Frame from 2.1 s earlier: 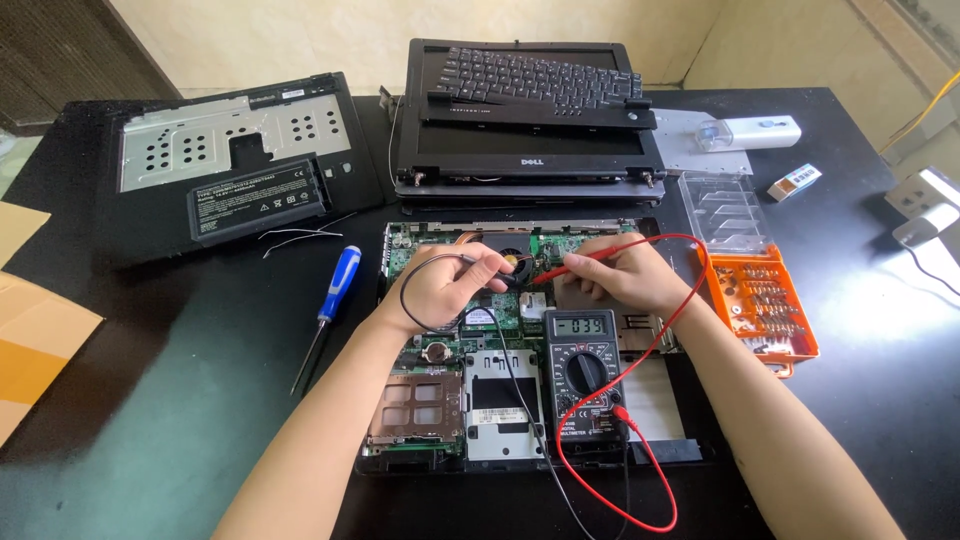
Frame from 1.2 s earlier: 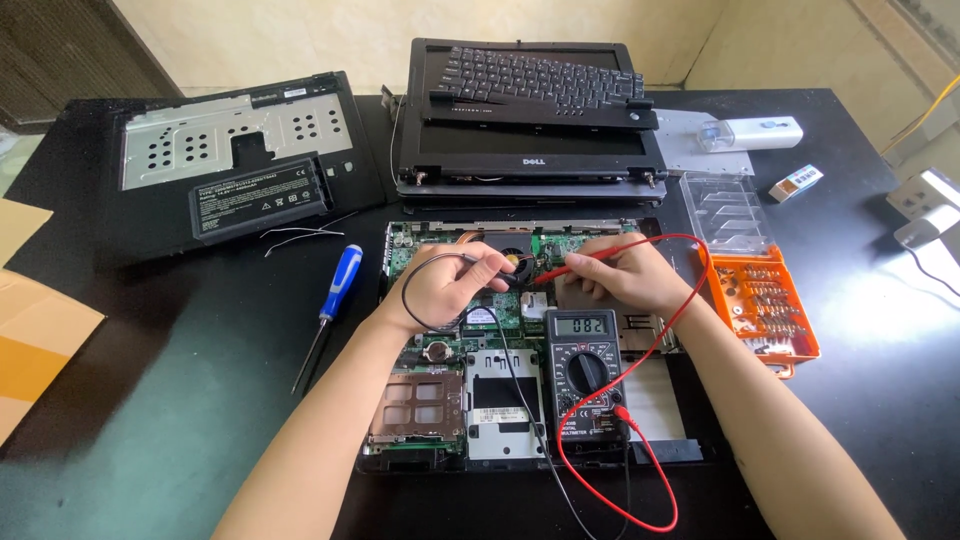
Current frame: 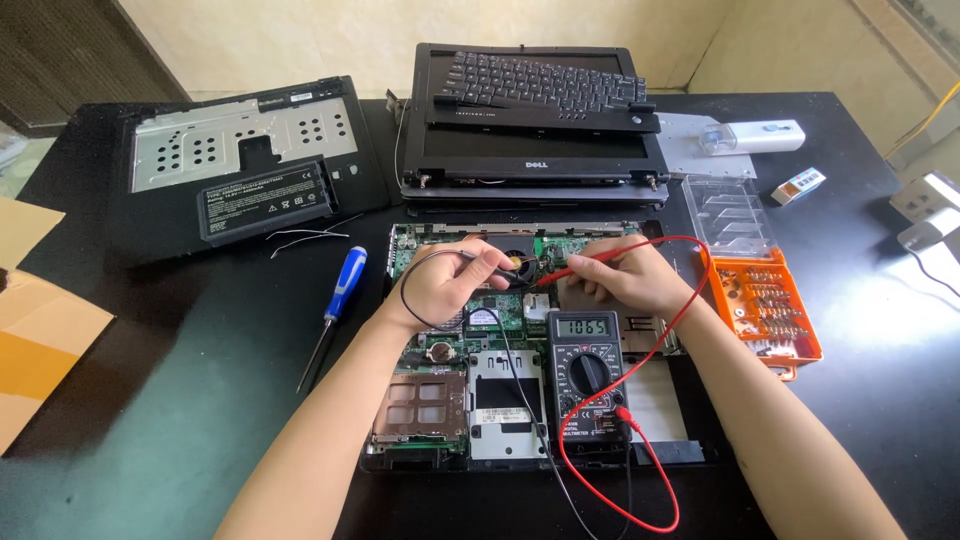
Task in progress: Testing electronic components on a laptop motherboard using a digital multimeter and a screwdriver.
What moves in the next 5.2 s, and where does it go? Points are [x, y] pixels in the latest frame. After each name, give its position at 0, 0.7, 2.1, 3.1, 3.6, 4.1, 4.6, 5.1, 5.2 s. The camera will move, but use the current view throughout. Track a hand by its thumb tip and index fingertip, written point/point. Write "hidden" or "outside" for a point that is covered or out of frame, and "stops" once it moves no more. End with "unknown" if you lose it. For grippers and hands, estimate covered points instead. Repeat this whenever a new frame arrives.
black multimeter probe: [499, 272] [498, 272] [500, 273] [499, 274] [489, 230] [513, 256] [555, 263] [625, 334] [627, 340]
red multimeter probe: [571, 268] [570, 269] [570, 269] [571, 269] [607, 227] [533, 234] [569, 263] [638, 319] [637, 335]
left hand: [499, 251]/[514, 268] [498, 250]/[512, 268] [499, 254]/[514, 273] [498, 252]/[512, 269] [497, 269]/[521, 233] [542, 326]/[525, 239] [552, 343]/[511, 247] [509, 385]/[465, 220] [503, 362]/[457, 213]
right hand: [567, 260]/[568, 282] [567, 260]/[568, 282] [566, 260]/[564, 283] [572, 258]/[568, 279] [604, 240]/[592, 213] [573, 354]/[519, 248] [513, 346]/[520, 235] [512, 399]/[604, 327] [518, 422]/[613, 327]

